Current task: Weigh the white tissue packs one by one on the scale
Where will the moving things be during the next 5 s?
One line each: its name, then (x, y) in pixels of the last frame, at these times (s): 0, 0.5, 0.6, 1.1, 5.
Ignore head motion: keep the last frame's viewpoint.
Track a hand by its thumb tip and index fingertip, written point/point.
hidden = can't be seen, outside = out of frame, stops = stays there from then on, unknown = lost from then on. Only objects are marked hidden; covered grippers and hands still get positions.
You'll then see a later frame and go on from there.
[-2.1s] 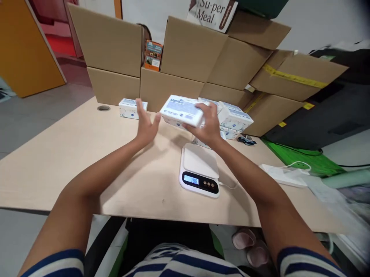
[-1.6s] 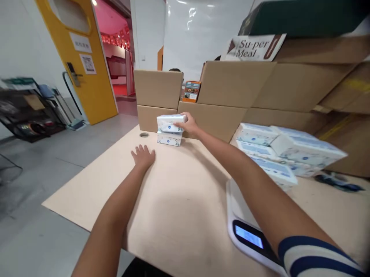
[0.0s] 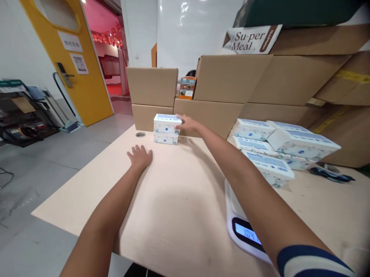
white Manhua tissue pack: (269, 168) (269, 168) (269, 168) (265, 162) (281, 190)
left hand: (150, 149)/(141, 146) (151, 146)/(143, 144) (151, 145)/(143, 143) (158, 146)/(146, 143) (239, 202)/(238, 158)
right hand: (174, 130)/(175, 115) (243, 147)/(237, 139) (256, 154)/(250, 143) (259, 175)/(251, 147) (300, 224)/outside

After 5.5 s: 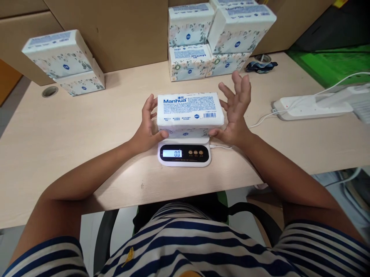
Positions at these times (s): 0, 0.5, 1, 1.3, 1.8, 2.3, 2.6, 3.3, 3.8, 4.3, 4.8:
white Manhua tissue pack: (190, 114) (189, 115) (187, 120) (173, 117) (74, 102) (75, 99) (75, 98) (78, 98) (80, 95) stops
white Manhua tissue pack: (190, 62) (190, 62) (190, 62) (190, 62) (190, 62) (190, 62) (190, 62) (190, 62) (190, 62) (179, 72) (176, 78)
left hand: (163, 142)/(151, 93) (164, 136)/(155, 94) (173, 140)/(164, 100) (154, 125)/(156, 103) (73, 106)/(63, 97) (65, 109)/(56, 105) (65, 110)/(33, 103) (70, 111)/(68, 109) (70, 112)/(63, 108) (73, 112)/(56, 103) (77, 112)/(61, 103)
right hand: (206, 142)/(242, 76) (204, 143)/(234, 76) (190, 138)/(223, 88) (196, 139)/(219, 90) (191, 126)/(215, 87) (192, 123)/(215, 86) (192, 123)/(213, 86) (193, 129)/(207, 93) (159, 41)/(168, 58) (174, 83)/(173, 63) (172, 84)/(172, 69)

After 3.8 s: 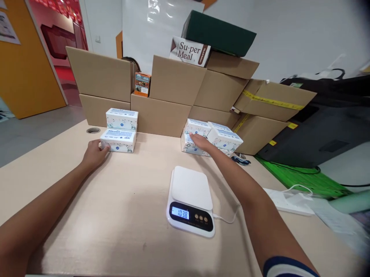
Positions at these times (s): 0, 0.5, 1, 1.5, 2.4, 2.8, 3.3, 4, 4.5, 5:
white Manhua tissue pack: (195, 144) (194, 147) (192, 151) (192, 149) (194, 174) (202, 175) (202, 175) (205, 174) stops
left hand: (109, 147)/(105, 142) (111, 147)/(104, 138) (113, 149)/(106, 139) (114, 148)/(105, 139) (115, 148)/(105, 137) (110, 143)/(91, 126) (165, 156)/(174, 148) (170, 162)/(184, 160) (177, 167)/(190, 166) (179, 167)/(191, 166)
right hand: (188, 130)/(189, 138) (189, 152)/(190, 140) (189, 153)/(189, 144) (189, 160)/(187, 136) (192, 191)/(186, 153) (227, 178)/(234, 142) (253, 186)/(243, 164) (242, 177)/(215, 172) (235, 172)/(220, 173) (232, 175)/(219, 175)

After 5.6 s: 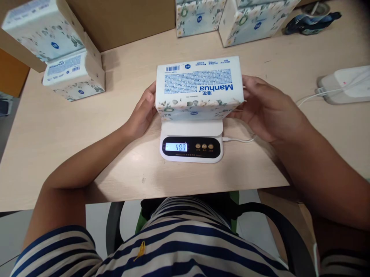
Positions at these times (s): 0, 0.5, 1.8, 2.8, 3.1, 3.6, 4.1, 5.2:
white Manhua tissue pack: (199, 88) (199, 89) (195, 89) (143, 66) (63, 66) (46, 64) (39, 54) (39, 54)
right hand: (243, 81)/(221, 80) (255, 95)/(245, 54) (249, 113)/(299, 18) (140, 95)/(109, 38) (64, 89)/(9, 44) (53, 79)/(32, 64) outside (170, 20)/outside

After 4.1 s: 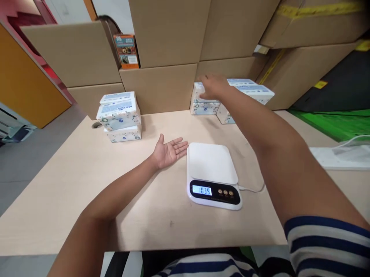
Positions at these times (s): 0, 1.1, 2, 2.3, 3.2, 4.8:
white Manhua tissue pack: (202, 92) (203, 96) (206, 98) (205, 100) (221, 153) (222, 152)
left hand: (162, 134)/(183, 139) (170, 136)/(182, 140) (172, 134)/(183, 139) (172, 134)/(183, 139) (178, 130)/(186, 137) (190, 148)/(189, 140)
right hand: (198, 100)/(199, 85) (193, 106)/(198, 88) (198, 113)/(198, 87) (198, 110)/(201, 91) (216, 169)/(193, 122) (257, 162)/(251, 136)

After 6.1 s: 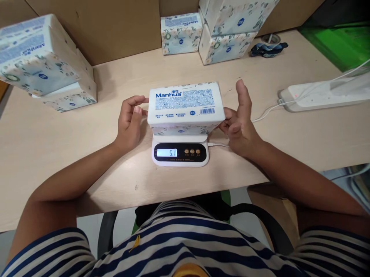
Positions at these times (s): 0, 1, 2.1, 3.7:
white Manhua tissue pack: (186, 108) (186, 108) (186, 108) (77, 120)
left hand: (136, 112)/(144, 100) (139, 116)/(148, 103) (132, 105)/(149, 102) (157, 123)/(161, 110)
right hand: (228, 131)/(231, 83) (221, 136)/(220, 87) (219, 141)/(232, 80) (88, 130)/(82, 108)

